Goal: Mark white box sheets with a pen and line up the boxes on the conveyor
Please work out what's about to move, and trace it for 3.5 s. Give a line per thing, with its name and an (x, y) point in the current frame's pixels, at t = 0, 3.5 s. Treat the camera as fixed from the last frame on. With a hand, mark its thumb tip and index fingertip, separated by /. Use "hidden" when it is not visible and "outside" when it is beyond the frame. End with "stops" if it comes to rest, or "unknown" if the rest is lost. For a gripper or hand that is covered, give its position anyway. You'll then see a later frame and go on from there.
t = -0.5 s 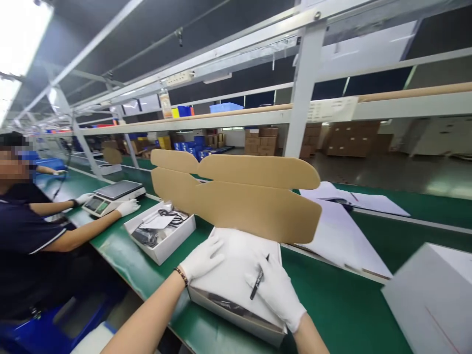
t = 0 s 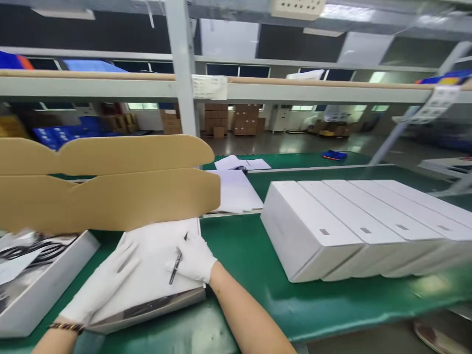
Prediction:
white cardboard box with brown-lined lid: (151, 251) (188, 277)
black marker pen: (177, 263) (216, 289)
left hand: (131, 261)/(136, 241) outside
right hand: (167, 268)/(174, 247) (204, 303)/(202, 271)

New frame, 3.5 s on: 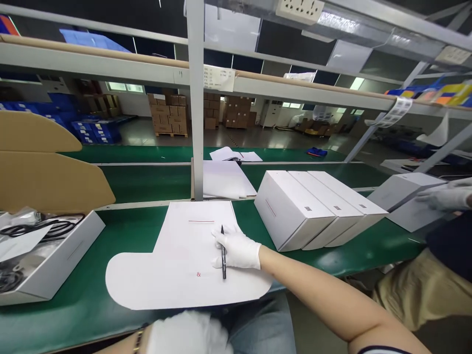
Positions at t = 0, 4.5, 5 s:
white cardboard box with brown-lined lid: (199, 246) (184, 248) (265, 218)
black marker pen: (223, 255) (234, 179) (227, 206)
right hand: (214, 265)/(211, 242) (218, 182)/(225, 195) (215, 271)/(213, 255)

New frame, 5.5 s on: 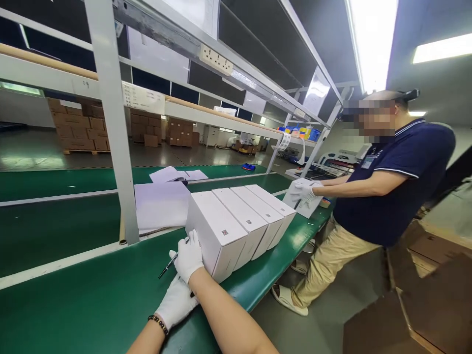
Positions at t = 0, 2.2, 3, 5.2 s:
white cardboard box with brown-lined lid: (214, 234) (251, 235) stops
white cardboard box with brown-lined lid: hidden outside (124, 322) outside
black marker pen: (169, 265) (185, 344) (160, 307) (175, 339)
white foam sheet: hidden (121, 273) (132, 329) hidden
left hand: (198, 292)/(199, 273) outside/(129, 345) (127, 307)/(118, 275) outside/(95, 314)
right hand: (171, 252)/(180, 243) (176, 302)/(163, 301) (146, 310)/(155, 264) outside/(152, 290)

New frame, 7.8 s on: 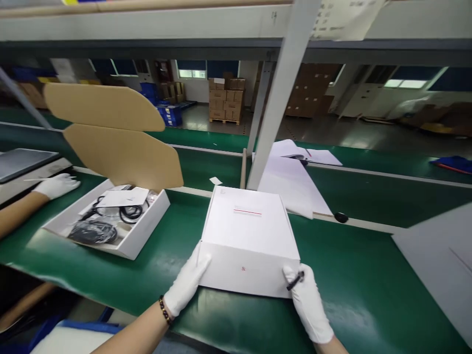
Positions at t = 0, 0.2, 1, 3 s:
white cardboard box with brown-lined lid: (249, 241) (250, 235) (245, 225) (251, 294)
black marker pen: (295, 281) (291, 283) (293, 269) (390, 230)
right hand: (283, 263)/(292, 272) (278, 267)/(292, 272) (275, 258)/(290, 254) (338, 218)/(348, 242)

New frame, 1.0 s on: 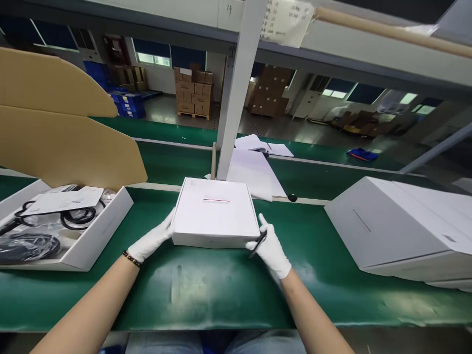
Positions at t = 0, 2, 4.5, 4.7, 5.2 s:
white cardboard box with brown-lined lid: (215, 211) (219, 260) (353, 218) stops
white cardboard box with brown-lined lid: (63, 216) (63, 216) (63, 216) (63, 216) (10, 231)
black marker pen: (258, 244) (318, 197) (258, 197) (258, 199) (258, 230)
white foam sheet: hidden hidden (251, 173) (253, 173) (240, 190)
right hand: (244, 238)/(256, 232) (286, 192)/(293, 210) (256, 195)/(260, 191) (261, 194)/(261, 194) unknown

